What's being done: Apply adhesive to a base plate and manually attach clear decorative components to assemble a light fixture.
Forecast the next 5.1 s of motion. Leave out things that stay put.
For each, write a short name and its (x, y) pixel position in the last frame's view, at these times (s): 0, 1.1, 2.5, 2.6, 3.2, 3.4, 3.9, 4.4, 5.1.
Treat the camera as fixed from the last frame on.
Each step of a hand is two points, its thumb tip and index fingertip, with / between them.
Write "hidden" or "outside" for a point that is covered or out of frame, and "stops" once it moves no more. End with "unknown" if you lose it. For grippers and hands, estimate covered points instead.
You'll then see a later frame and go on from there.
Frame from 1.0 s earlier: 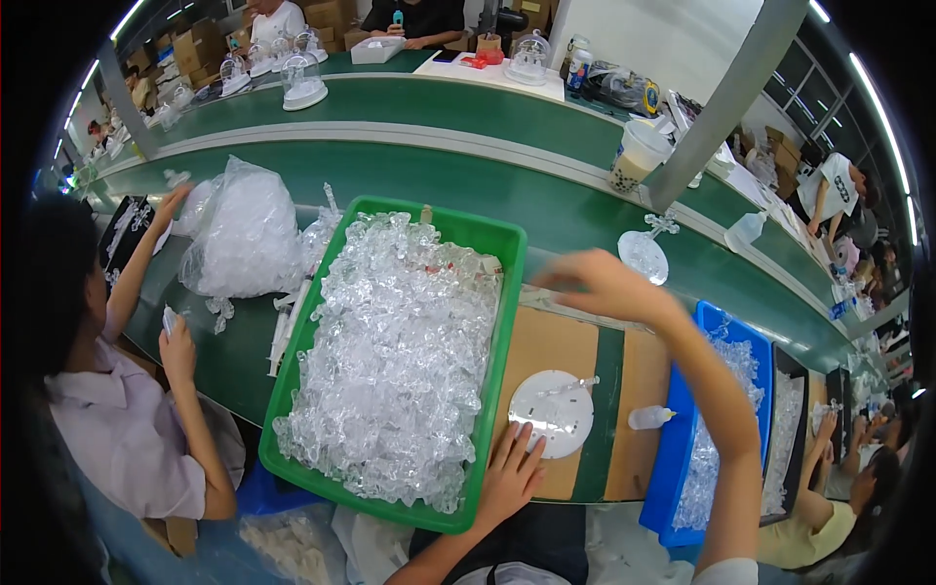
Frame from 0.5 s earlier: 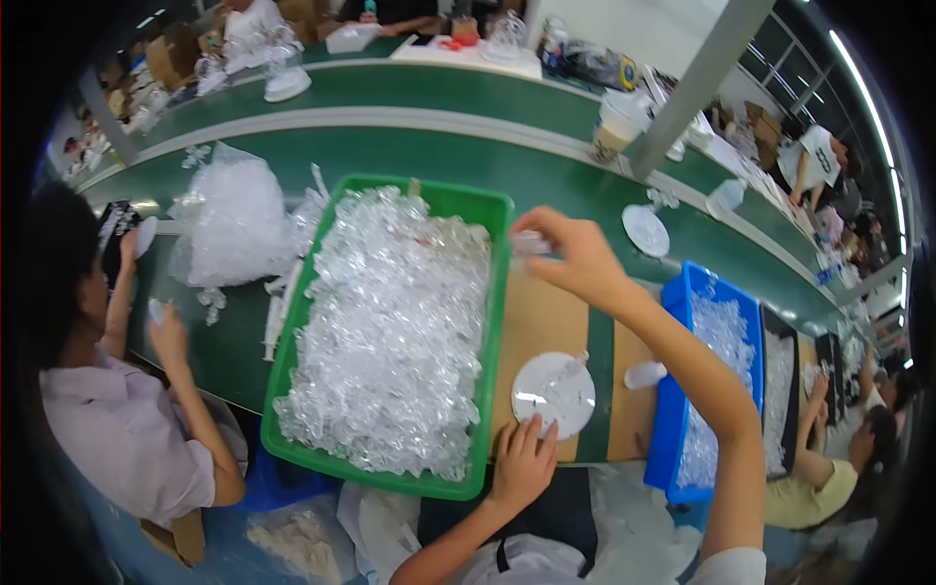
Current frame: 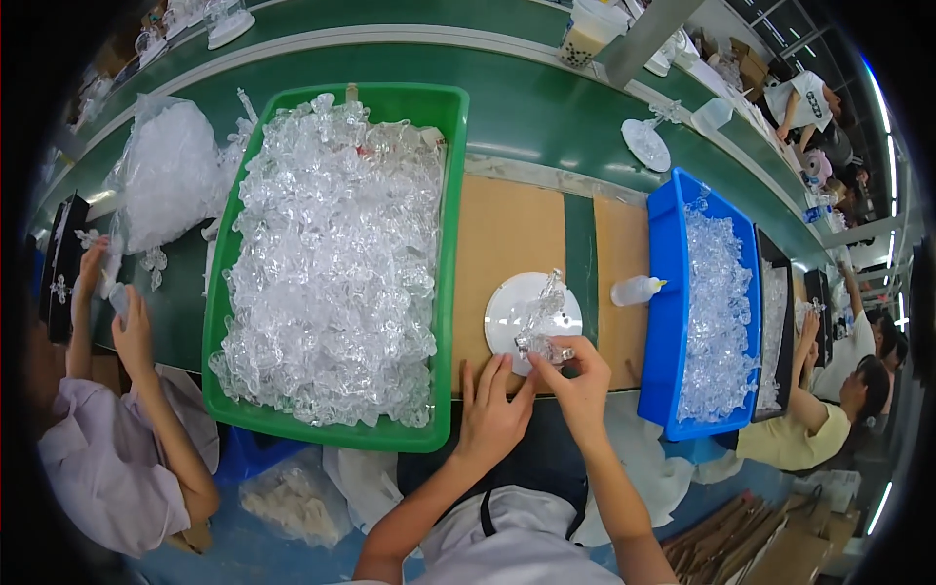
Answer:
clear plastic figurine: (541, 348) (527, 333) (538, 334) (539, 333) (542, 333) (544, 337) (534, 333) (533, 342) (522, 349)
right hand: (538, 360)/(550, 341) (516, 349)/(537, 343) (516, 347)/(540, 340) (517, 347)/(541, 340) (524, 346)/(545, 336) (527, 348)/(547, 345) (518, 345)/(541, 346) (522, 351)/(543, 334) (531, 343)/(541, 332)

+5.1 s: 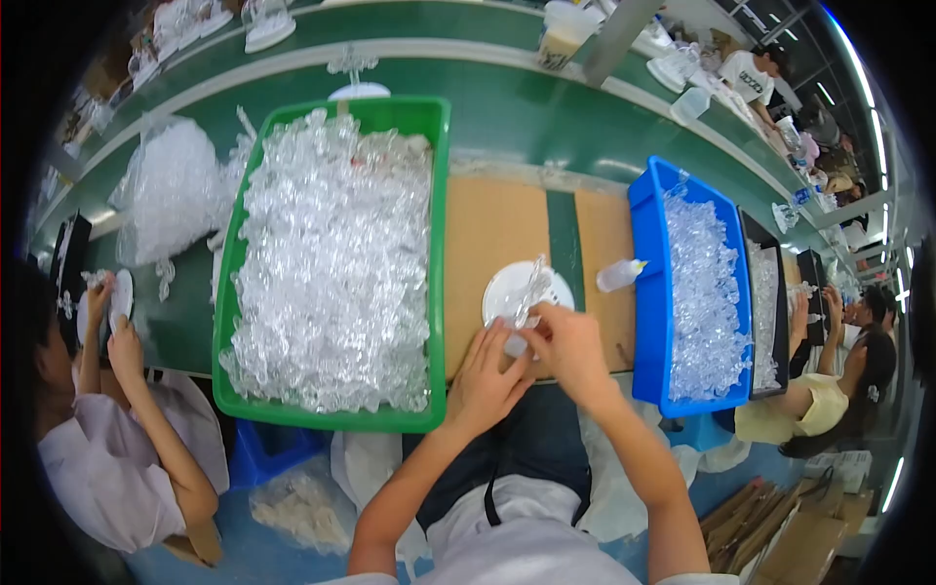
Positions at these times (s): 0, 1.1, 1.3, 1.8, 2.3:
clear plastic figurine: (519, 336) (505, 312) stops
small clear plastic ornament: hidden (719, 264) (635, 331) (551, 349) (535, 312)
left hand: (534, 381)/(529, 341) (501, 358)/(514, 332) (502, 357)/(514, 331) (538, 385)/(537, 352) (518, 352)/(521, 324)
right hand: (527, 330)/(536, 319) (736, 257)/(720, 247) (653, 319)/(644, 304) (557, 358)/(565, 335) (547, 326)/(542, 318)

